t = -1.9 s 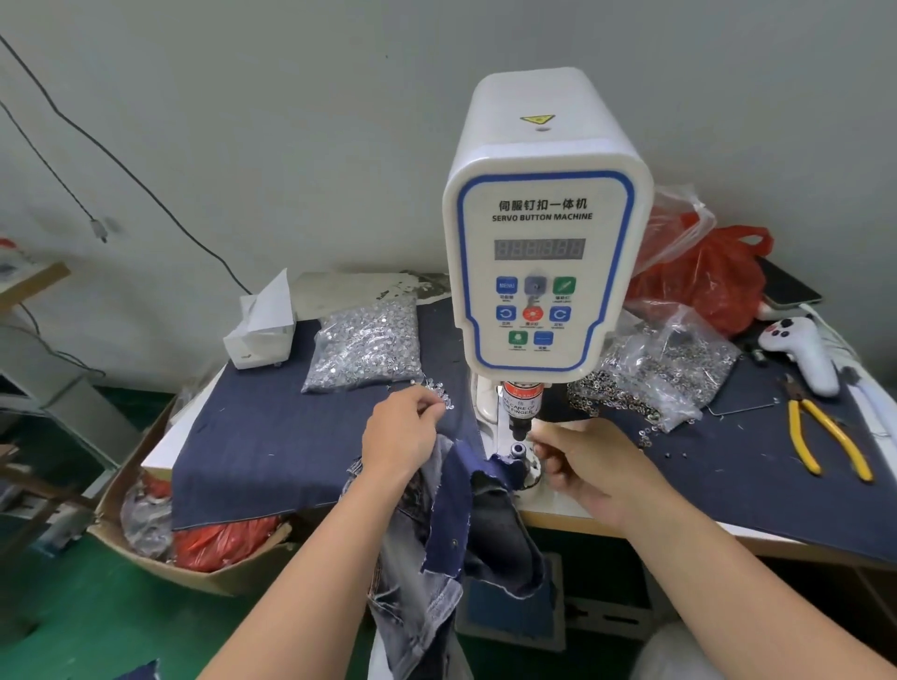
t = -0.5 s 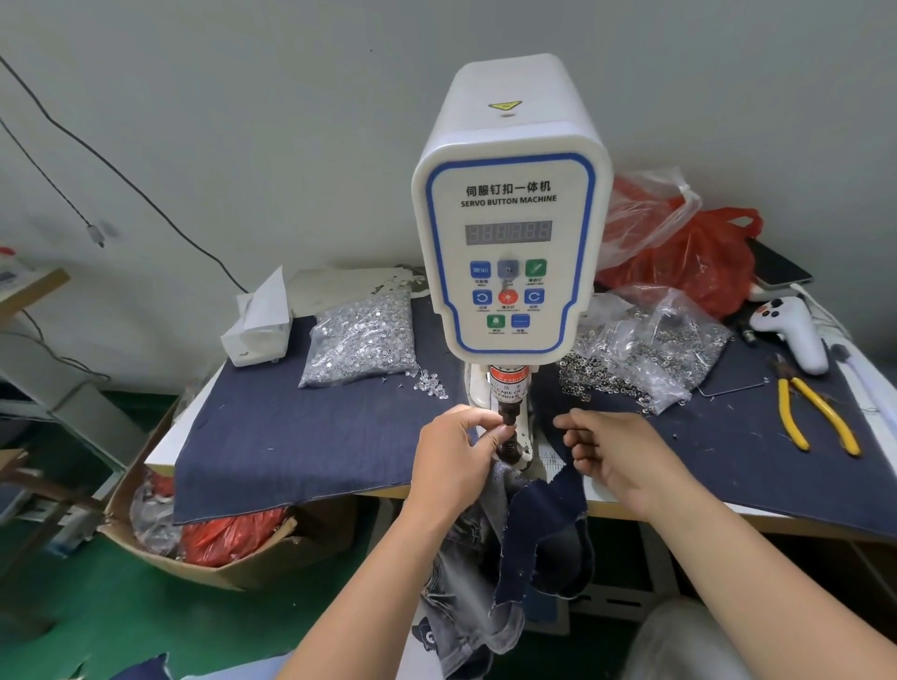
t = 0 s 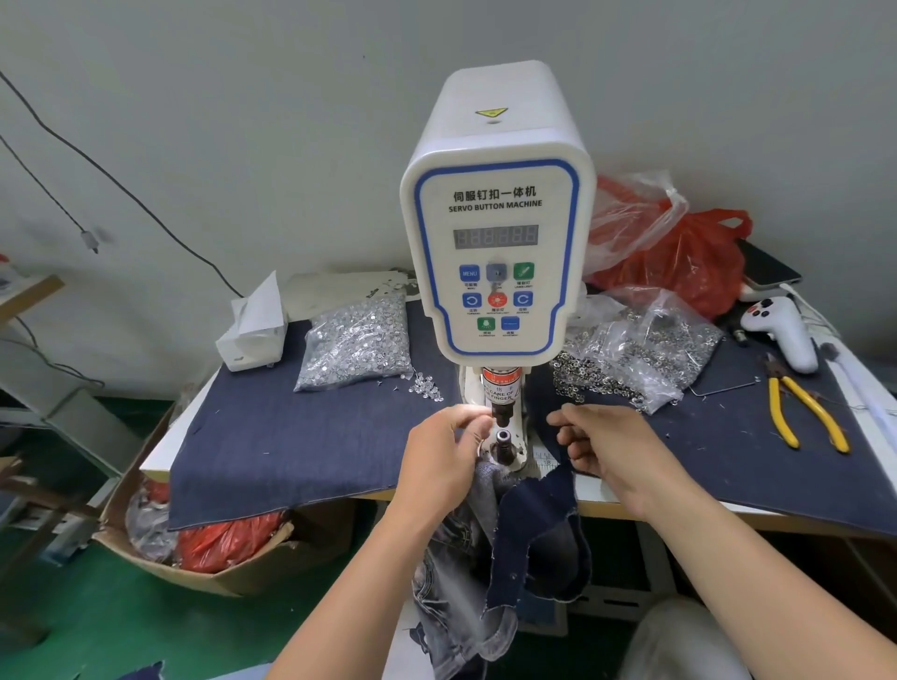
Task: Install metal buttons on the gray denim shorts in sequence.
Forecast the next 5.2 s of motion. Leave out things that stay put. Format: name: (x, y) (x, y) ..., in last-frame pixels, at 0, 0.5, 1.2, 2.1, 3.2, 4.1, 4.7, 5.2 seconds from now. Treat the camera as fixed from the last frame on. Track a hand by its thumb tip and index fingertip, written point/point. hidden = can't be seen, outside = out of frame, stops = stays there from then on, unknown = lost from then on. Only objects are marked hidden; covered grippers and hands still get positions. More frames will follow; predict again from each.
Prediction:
gray denim shorts: (502, 561) (496, 595) (526, 593) (541, 549) (533, 542) stops
left hand: (483, 415)/(493, 420) (433, 396)/(468, 421) (501, 495)/(489, 512) (486, 459)/(462, 470) (467, 437)/(458, 457) stops
right hand: (563, 410)/(545, 421) (480, 525)/(480, 495) (528, 514)/(534, 513) (536, 438)/(553, 465) (538, 425)/(555, 449) (563, 432)/(544, 445) (549, 433)/(546, 446) (547, 431)/(554, 450)

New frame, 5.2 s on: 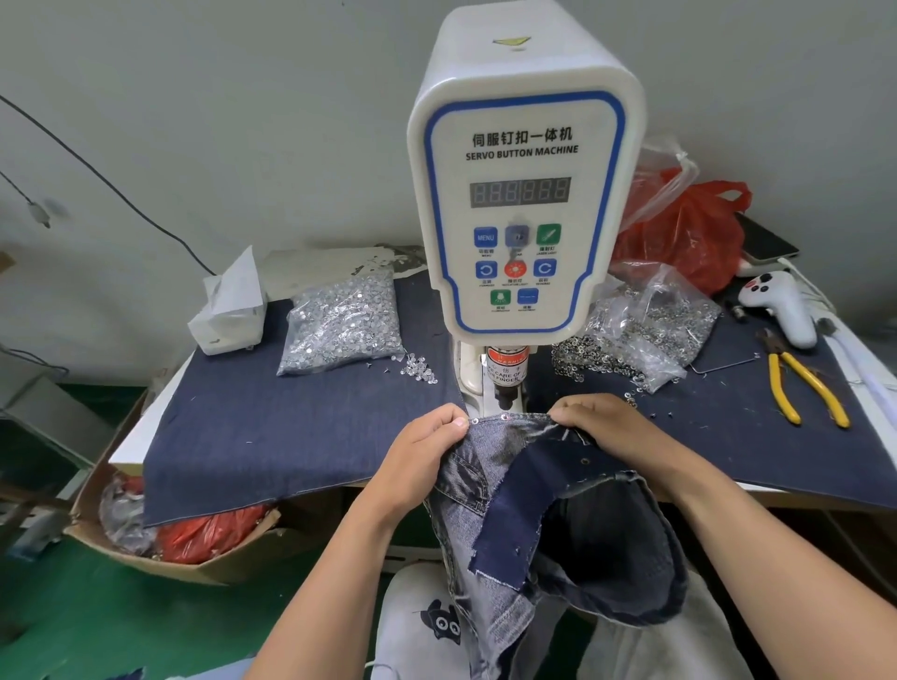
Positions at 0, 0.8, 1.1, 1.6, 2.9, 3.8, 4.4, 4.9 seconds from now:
gray denim shorts: (540, 527) (554, 545) (530, 558) (514, 557) (431, 515) (439, 512) (437, 512) (435, 525)
left hand: (465, 420)/(459, 444) (503, 456)/(492, 472) (474, 449)/(459, 471) (463, 460)/(494, 470) (419, 383)/(424, 380) (421, 371)/(422, 370) (417, 367)/(420, 374) (419, 382)/(435, 378)
right hand: (550, 413)/(559, 432) (522, 442)/(519, 454) (609, 373)/(595, 364) (593, 368)/(608, 370) (518, 388)/(525, 409) (509, 396)/(520, 411) (505, 404)/(501, 419) (509, 401)/(501, 414)

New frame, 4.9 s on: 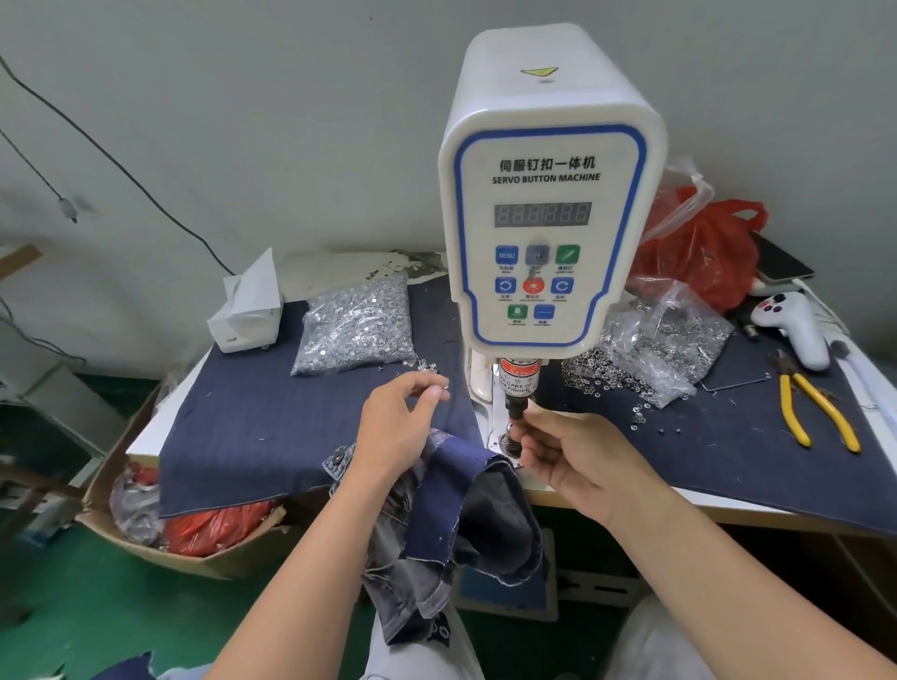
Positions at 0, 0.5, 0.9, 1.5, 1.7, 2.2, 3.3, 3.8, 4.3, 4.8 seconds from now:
gray denim shorts: (442, 530) (509, 579) (512, 578) (506, 573) (505, 575) (514, 576) (542, 589) (551, 544) (547, 524) (543, 527)
left hand: (430, 388)/(447, 384) (499, 441)/(502, 440) (504, 442)/(515, 447) (451, 423)/(472, 440) (450, 422)/(470, 437) (453, 413)/(478, 431) (511, 530)/(491, 529) (487, 461)/(471, 468) (490, 436)/(484, 452) (478, 435)/(477, 457)
right hand: (519, 411)/(510, 423) (510, 450)/(507, 443) (520, 445)/(520, 446) (517, 421)/(532, 422) (513, 423)/(526, 419) (514, 429)/(519, 422) (535, 551)/(540, 518) (537, 454)/(536, 456) (533, 421)/(539, 448) (538, 416)/(529, 433)

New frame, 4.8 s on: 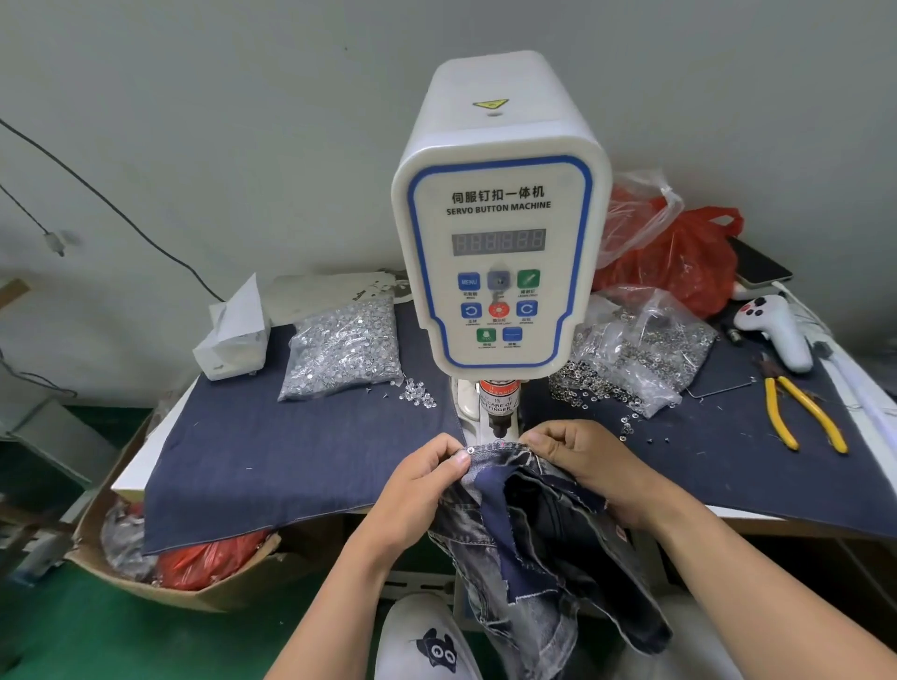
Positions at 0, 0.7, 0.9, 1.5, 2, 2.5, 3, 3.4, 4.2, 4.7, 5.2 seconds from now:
gray denim shorts: (533, 547) (532, 547) (532, 547) (532, 549) (536, 563) (528, 563) (494, 605) (507, 593) (528, 633) (485, 592) (452, 569)
left hand: (465, 454)/(464, 477) (464, 450)/(460, 475) (464, 452)/(460, 476) (465, 454)/(462, 477) (461, 477)/(464, 491) (455, 529)/(457, 515) (507, 471)/(495, 460) (463, 507)/(463, 509) (530, 593)/(499, 553) (474, 490)/(446, 493) (435, 433)/(426, 453)
right hand: (523, 433)/(515, 450) (523, 431)/(513, 444) (523, 430)/(513, 443) (524, 432)/(514, 445) (526, 449)/(517, 472) (547, 454)/(559, 470) (501, 510)/(499, 473) (564, 504)/(562, 462) (508, 524)/(510, 521) (561, 469)/(538, 450) (599, 390)/(605, 391)

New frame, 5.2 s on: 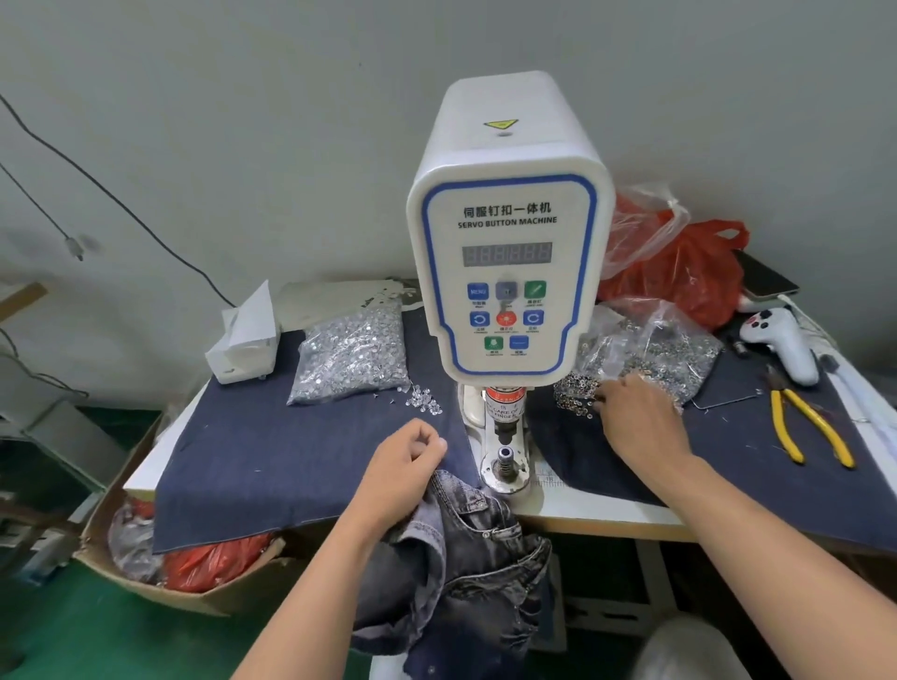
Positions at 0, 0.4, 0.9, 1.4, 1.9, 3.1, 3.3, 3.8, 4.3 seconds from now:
gray denim shorts: (455, 575) (440, 564) (442, 559) (439, 571) (437, 593) (461, 591) (459, 592) (463, 607) (476, 605)
left hand: (441, 440)/(432, 459) (408, 403)/(411, 406) (420, 400)/(422, 403) (431, 412)/(432, 414) (470, 447)/(471, 447) (501, 448)/(500, 442) (499, 445)/(498, 440) (456, 429)/(467, 440) (481, 495)/(476, 499)
right hand: (604, 400)/(610, 401) (630, 404)/(618, 408) (556, 411)/(562, 421) (508, 437)/(509, 451) (509, 435)/(505, 450) (576, 429)/(557, 450) (576, 429)/(557, 450) (503, 572)/(503, 538) (528, 530)/(544, 525)

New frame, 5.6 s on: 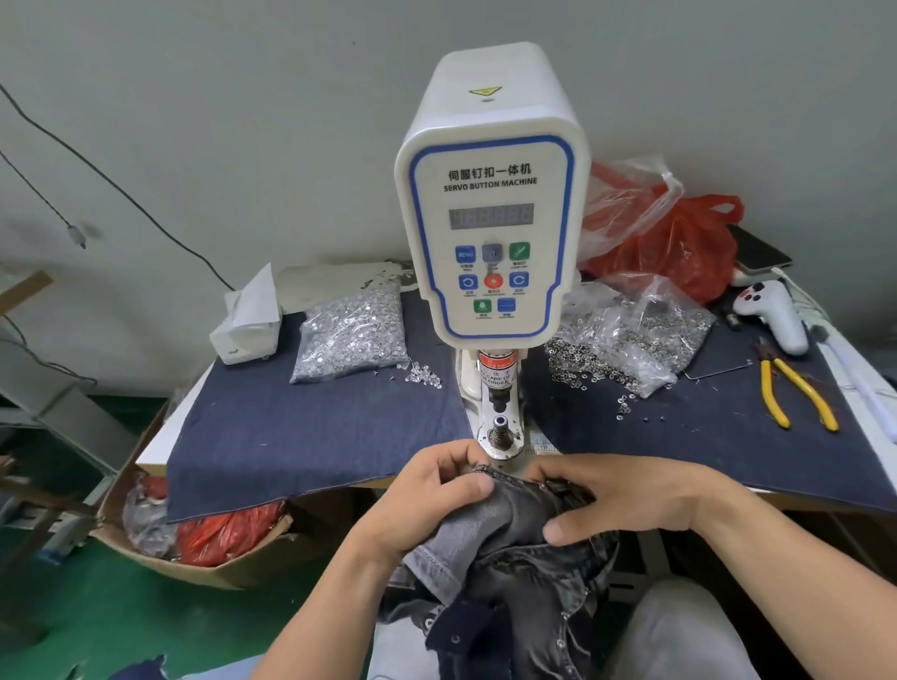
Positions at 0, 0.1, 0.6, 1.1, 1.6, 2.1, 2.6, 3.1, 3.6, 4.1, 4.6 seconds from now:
gray denim shorts: (505, 572) (506, 571) (519, 532) (523, 522) (519, 525) (518, 527) (517, 526) (519, 546) (511, 567) (495, 544) (486, 541)
left hand: (499, 483)/(487, 489) (492, 479)/(479, 489) (491, 440)/(486, 443) (471, 417)/(466, 447) (469, 419)/(469, 448) (468, 417)/(471, 444) (468, 418)/(467, 447) (487, 442)/(484, 469) (495, 479)/(493, 489) (487, 453)/(462, 458) (464, 457)/(463, 461)
right hand: (542, 527)/(522, 501) (540, 504)/(526, 488) (529, 425)/(529, 442) (527, 413)/(518, 430) (527, 414)/(520, 427) (527, 413)/(519, 422) (526, 412)/(520, 426) (540, 445)/(534, 453) (536, 470)/(556, 475) (536, 452)/(534, 449) (585, 381)/(592, 388)

